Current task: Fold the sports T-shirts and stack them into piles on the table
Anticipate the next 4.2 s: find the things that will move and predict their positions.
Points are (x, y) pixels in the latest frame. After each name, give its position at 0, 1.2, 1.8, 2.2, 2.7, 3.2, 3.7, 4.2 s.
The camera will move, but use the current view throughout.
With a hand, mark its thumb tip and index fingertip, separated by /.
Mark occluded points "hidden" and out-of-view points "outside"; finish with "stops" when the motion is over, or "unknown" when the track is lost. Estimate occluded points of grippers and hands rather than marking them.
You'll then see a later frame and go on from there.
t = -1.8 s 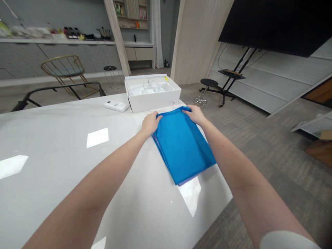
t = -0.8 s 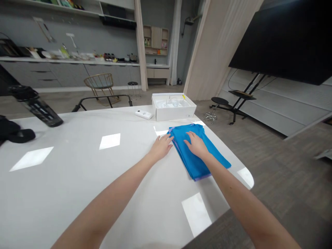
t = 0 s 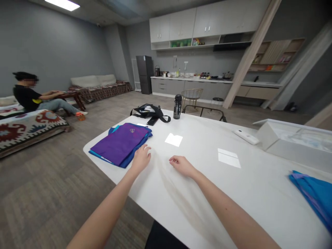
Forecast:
purple sports T-shirt with pink-striped sleeve: (120, 142) (140, 142) (197, 165) (207, 181) (213, 185) (218, 206) (219, 199) (211, 178)
left hand: (149, 153)/(151, 149) (161, 149)/(164, 148) (161, 155)/(167, 146) (211, 169)/(216, 168) (209, 171)/(218, 169) (248, 178)/(253, 171) (225, 182)/(229, 179) (224, 151)/(220, 152)
right hand: (171, 162)/(169, 162) (165, 150)/(161, 145) (237, 176)/(231, 172) (235, 192)/(233, 172) (252, 192)/(263, 201) (242, 196)/(242, 175) (281, 174)/(266, 181) (283, 164)/(272, 165)

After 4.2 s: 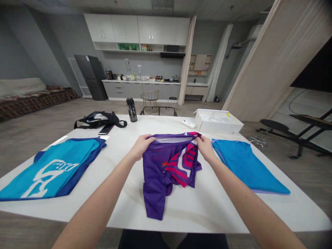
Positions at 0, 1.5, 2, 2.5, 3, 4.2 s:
purple sports T-shirt with pink-striped sleeve: (167, 165) (169, 159) (166, 162) (163, 161) (167, 158) (165, 170)
left hand: (158, 139)/(158, 140) (154, 125)/(156, 127) (155, 128)/(156, 132) (153, 128)/(152, 134) (134, 124)/(137, 128) (149, 94)/(144, 94)
right hand: (195, 136)/(192, 139) (203, 145)/(199, 146) (190, 159)/(182, 145) (178, 157)/(177, 157) (199, 135)/(198, 135) (194, 95)/(197, 96)

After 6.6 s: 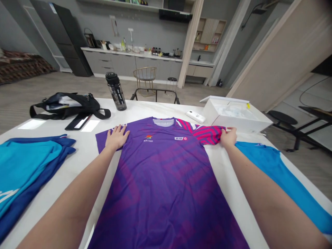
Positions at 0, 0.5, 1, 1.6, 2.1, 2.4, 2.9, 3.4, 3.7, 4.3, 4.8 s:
left hand: (129, 131)/(126, 125) (129, 131)/(126, 125) (129, 131)/(126, 125) (128, 131)/(126, 125) (128, 131)/(126, 125) (143, 127)/(143, 122) (157, 131)/(154, 125) (160, 138)/(157, 131) (160, 139)/(159, 131) (154, 147)/(152, 139) (159, 161)/(158, 150)
right hand: (222, 131)/(226, 129) (217, 134)/(217, 133) (199, 131)/(200, 127) (194, 129)/(199, 125) (166, 126)/(171, 121) (166, 126)/(171, 121) (170, 126)/(173, 126) (173, 138)/(177, 132) (178, 138)/(181, 132) (183, 148)/(187, 139) (175, 160)/(178, 149)

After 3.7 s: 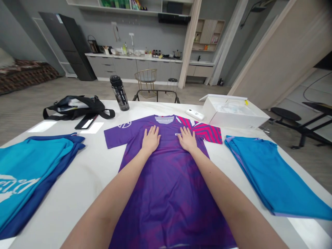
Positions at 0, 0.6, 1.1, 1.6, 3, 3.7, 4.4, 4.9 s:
left hand: (161, 135)/(160, 129) (156, 143)/(153, 137) (160, 155)/(159, 146) (159, 152)/(156, 143) (162, 185)/(159, 169) (163, 227)/(162, 199) outside outside
right hand: (178, 135)/(180, 129) (183, 143)/(186, 135) (175, 154)/(178, 145) (179, 149)/(182, 142) (189, 174)/(192, 160) (199, 220)/(201, 194) outside/(199, 243) outside

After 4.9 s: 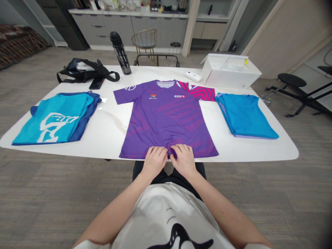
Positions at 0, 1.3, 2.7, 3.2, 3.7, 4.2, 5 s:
left hand: (165, 154)/(168, 151) (134, 156)/(139, 151) (138, 160)/(140, 148) (145, 156)/(146, 142) (155, 149)/(155, 136) (168, 112)/(166, 105) (136, 89)/(133, 86)
right hand: (172, 153)/(171, 148) (203, 152)/(197, 149) (204, 159)/(201, 152) (201, 156)/(199, 148) (197, 154)/(194, 148) (182, 117)/(181, 114) (196, 88)/(199, 88)

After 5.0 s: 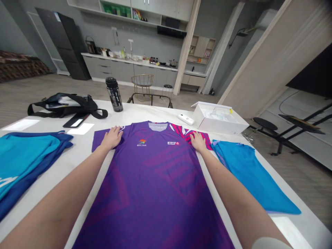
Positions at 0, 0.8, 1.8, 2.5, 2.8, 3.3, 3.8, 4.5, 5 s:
purple sports T-shirt with pink-striped sleeve: (154, 176) (154, 176) (154, 176) (157, 173) (156, 173) (155, 172) (154, 168) stops
left hand: (122, 132)/(120, 127) (135, 130)/(134, 124) (155, 135)/(152, 130) (180, 148)/(178, 140) (180, 148)/(178, 140) (180, 142)/(179, 137) (188, 129)/(187, 127) (167, 119)/(172, 117) (150, 121)/(154, 123)
right hand: (191, 135)/(193, 133) (179, 130)/(182, 127) (172, 131)/(175, 126) (201, 135)/(200, 132) (203, 133)/(205, 133) (198, 129)/(201, 130) (181, 120)/(181, 120) (169, 119)/(166, 121) (170, 123)/(169, 123)

